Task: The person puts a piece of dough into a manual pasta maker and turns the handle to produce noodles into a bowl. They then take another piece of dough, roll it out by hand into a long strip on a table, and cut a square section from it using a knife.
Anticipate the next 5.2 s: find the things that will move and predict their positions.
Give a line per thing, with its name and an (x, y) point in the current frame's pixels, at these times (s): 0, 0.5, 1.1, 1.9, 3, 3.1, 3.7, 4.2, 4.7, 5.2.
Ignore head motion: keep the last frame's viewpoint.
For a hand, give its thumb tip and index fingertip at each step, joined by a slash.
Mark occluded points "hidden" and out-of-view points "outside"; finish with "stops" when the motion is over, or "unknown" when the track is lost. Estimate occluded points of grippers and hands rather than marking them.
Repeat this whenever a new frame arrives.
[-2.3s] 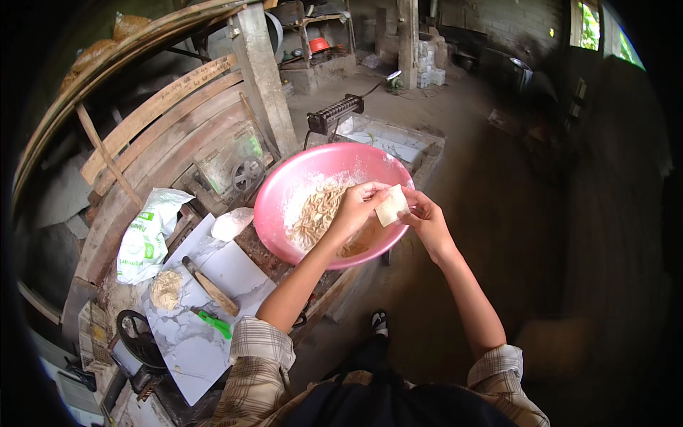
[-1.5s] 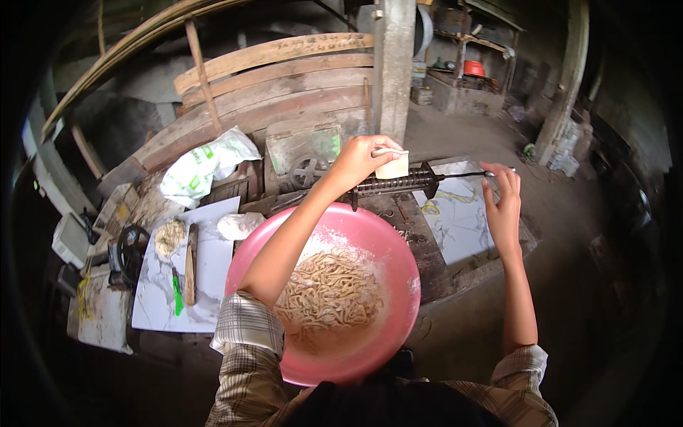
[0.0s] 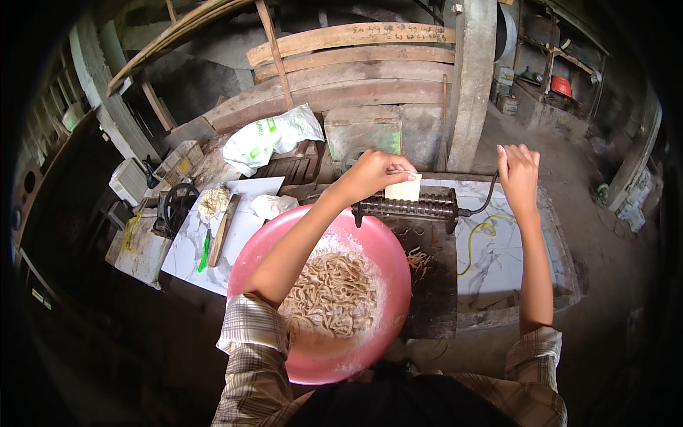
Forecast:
handful of cut noodles: hidden hidden hidden hidden (390, 240) (389, 241) (340, 259) (323, 257) (319, 256) (316, 275)
noodle cutter crank handle: (494, 186) (465, 210) (485, 246) (484, 180) (507, 238) stops
left hand: (410, 179)/(412, 175) (393, 229)/(404, 233) (377, 215)/(386, 203) (376, 202)/(385, 190) (372, 230)/(385, 230) (371, 231)/(384, 231) (320, 249)/(335, 244) (315, 263)/(320, 244) (306, 256)/(316, 244) (303, 250)/(307, 243)
right hand: (500, 151)/(503, 159) (469, 204)/(469, 218) (489, 255)/(493, 270) (494, 133)/(497, 150) (540, 229)/(536, 234) (542, 239)/(537, 242) (361, 273)/(359, 261) (333, 267)/(336, 269) (324, 266)/(327, 253) (335, 268)/(338, 254)

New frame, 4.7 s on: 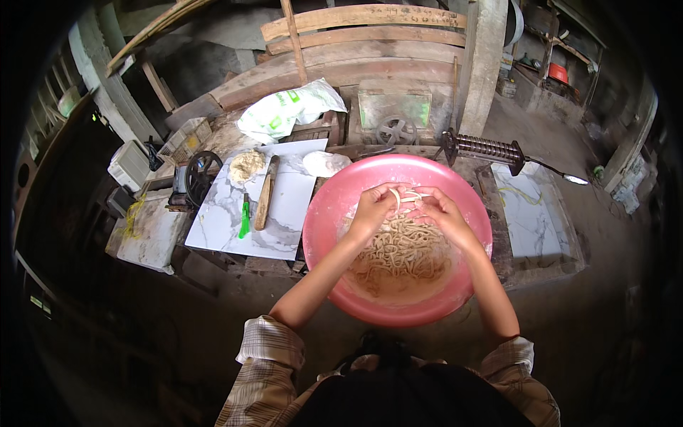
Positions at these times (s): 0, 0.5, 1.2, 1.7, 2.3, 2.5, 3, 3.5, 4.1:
handful of cut noodles: (406, 199) (402, 218) hidden hidden hidden hidden hidden hidden hidden
left hand: (398, 198)/(405, 186) (400, 189)/(401, 184) (379, 236)/(375, 239) (274, 370)/(277, 374) (248, 369)/(249, 368) (225, 315)/(229, 315) (218, 186)/(218, 180) (258, 183)/(261, 157) (258, 185)/(259, 157)
right hand: (418, 205)/(415, 195) (422, 209)/(423, 196) (429, 221)/(427, 219) (369, 353)/(379, 357) (368, 362)/(370, 363) (311, 331)/(313, 331) (238, 184)/(242, 178) (256, 172)/(271, 156) (260, 164)/(269, 156)

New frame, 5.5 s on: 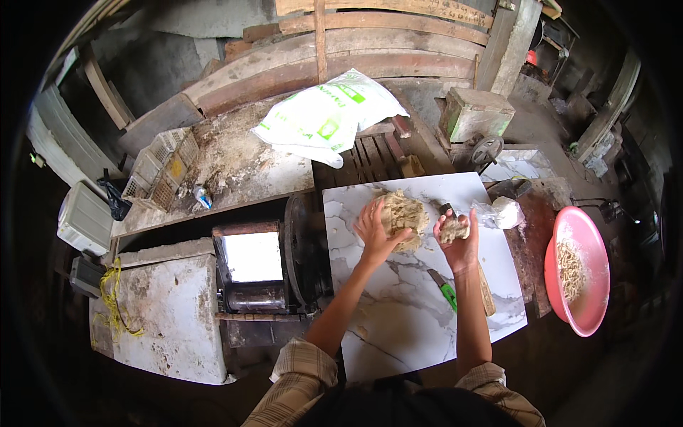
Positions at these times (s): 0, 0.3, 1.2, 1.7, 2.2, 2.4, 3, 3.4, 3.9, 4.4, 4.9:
small dough piece: (454, 228) (450, 248) (458, 261) (438, 237) (437, 231) (451, 240) (472, 255) (457, 273) (461, 276) (446, 290) (468, 302)
left hand: (411, 234)/(382, 200) (392, 234)/(380, 223) (448, 275)/(444, 259) (425, 247)/(423, 235) (393, 217)/(398, 207) (401, 213)/(397, 196) (465, 236)/(469, 223) (426, 251)/(449, 269) (413, 303)/(402, 256) (445, 272)/(422, 234) (462, 275)/(457, 239)
right hand: (475, 210)/(464, 219) (461, 219)/(451, 241) (455, 268)/(448, 256) (434, 236)/(431, 229) (449, 211)/(442, 211) (465, 211)/(459, 231) (481, 233)/(488, 217) (493, 250)/(482, 238) (472, 247)/(458, 269) (455, 263)/(455, 245) (477, 278)/(469, 244)

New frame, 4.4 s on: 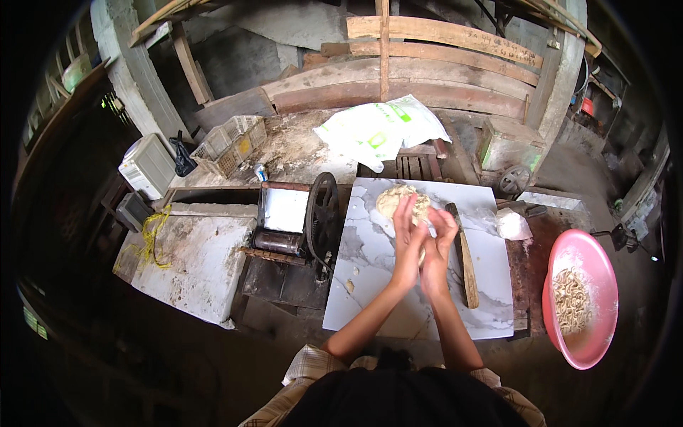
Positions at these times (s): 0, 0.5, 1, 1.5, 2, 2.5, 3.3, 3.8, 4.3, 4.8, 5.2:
small dough piece: (422, 249) (436, 259) (424, 272) (417, 280) (410, 280) (417, 267) (425, 254) (418, 254) (429, 252) (426, 256) (410, 249)
left hand: (414, 220)/(408, 197) (434, 232)/(437, 208) (414, 240)/(436, 219) (411, 234)/(435, 217) (388, 229)/(414, 216) (398, 224)/(422, 209) (422, 237)/(425, 217) (399, 227)/(417, 234) (394, 243)/(411, 219) (426, 244)/(432, 241) (391, 230)/(419, 240)
right hand: (433, 227)/(437, 215) (440, 229)/(438, 203) (421, 253)/(409, 231) (410, 275)/(399, 256) (405, 265)/(402, 242) (414, 255)/(406, 234) (437, 238)/(441, 221) (451, 243)/(449, 227) (441, 225)/(424, 242) (444, 235)/(441, 231) (427, 245)/(425, 238)

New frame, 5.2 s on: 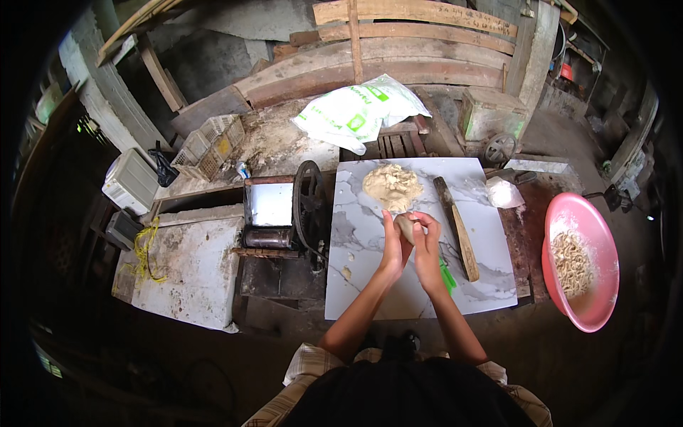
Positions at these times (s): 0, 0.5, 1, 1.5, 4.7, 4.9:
small dough piece: (404, 227) (412, 242) (406, 257) (402, 260) stops
wooden rolling pin: (458, 228) (458, 228) (458, 228) (458, 228) (446, 248) (437, 270)
left hand: (382, 210)/(412, 217) (386, 204)/(405, 193) (406, 216)/(420, 201) (376, 232)/(381, 225) (390, 219)/(391, 210) (377, 234)/(382, 228)
right hand: (421, 222)/(418, 215) (421, 217)/(408, 242) (406, 238)/(406, 207) (406, 249)/(408, 232) (445, 268)/(450, 250) (421, 277)/(428, 260)

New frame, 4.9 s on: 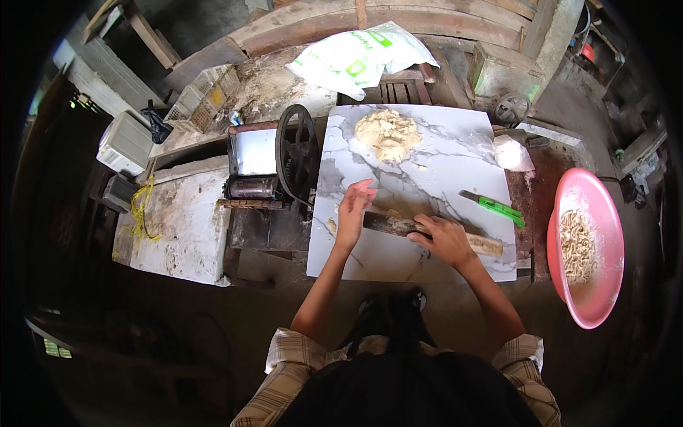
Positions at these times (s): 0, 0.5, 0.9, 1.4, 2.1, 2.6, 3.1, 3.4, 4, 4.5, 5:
wooden rolling pin: (427, 232) (417, 214) (414, 217) (411, 217) (413, 208) (414, 212) (409, 217) (413, 216) (402, 230) (408, 214) (408, 209)
left hand: (364, 186)/(370, 181) (386, 174)/(353, 155) (382, 184)/(354, 164) (378, 191)/(354, 172) (376, 169)/(350, 153) (376, 174)/(352, 154) (376, 196)/(360, 173) (384, 183)/(382, 176) (374, 212)/(369, 216) (375, 179)/(371, 194) (377, 168)/(371, 187)
right hand: (410, 237)/(420, 218) (406, 190)/(416, 180) (405, 197)/(412, 182) (404, 202)/(412, 187) (401, 179)/(413, 161) (402, 182)/(417, 161) (400, 204)/(412, 184) (401, 188)/(419, 173) (413, 214)/(418, 225) (411, 186)/(415, 195) (410, 182)/(414, 188)

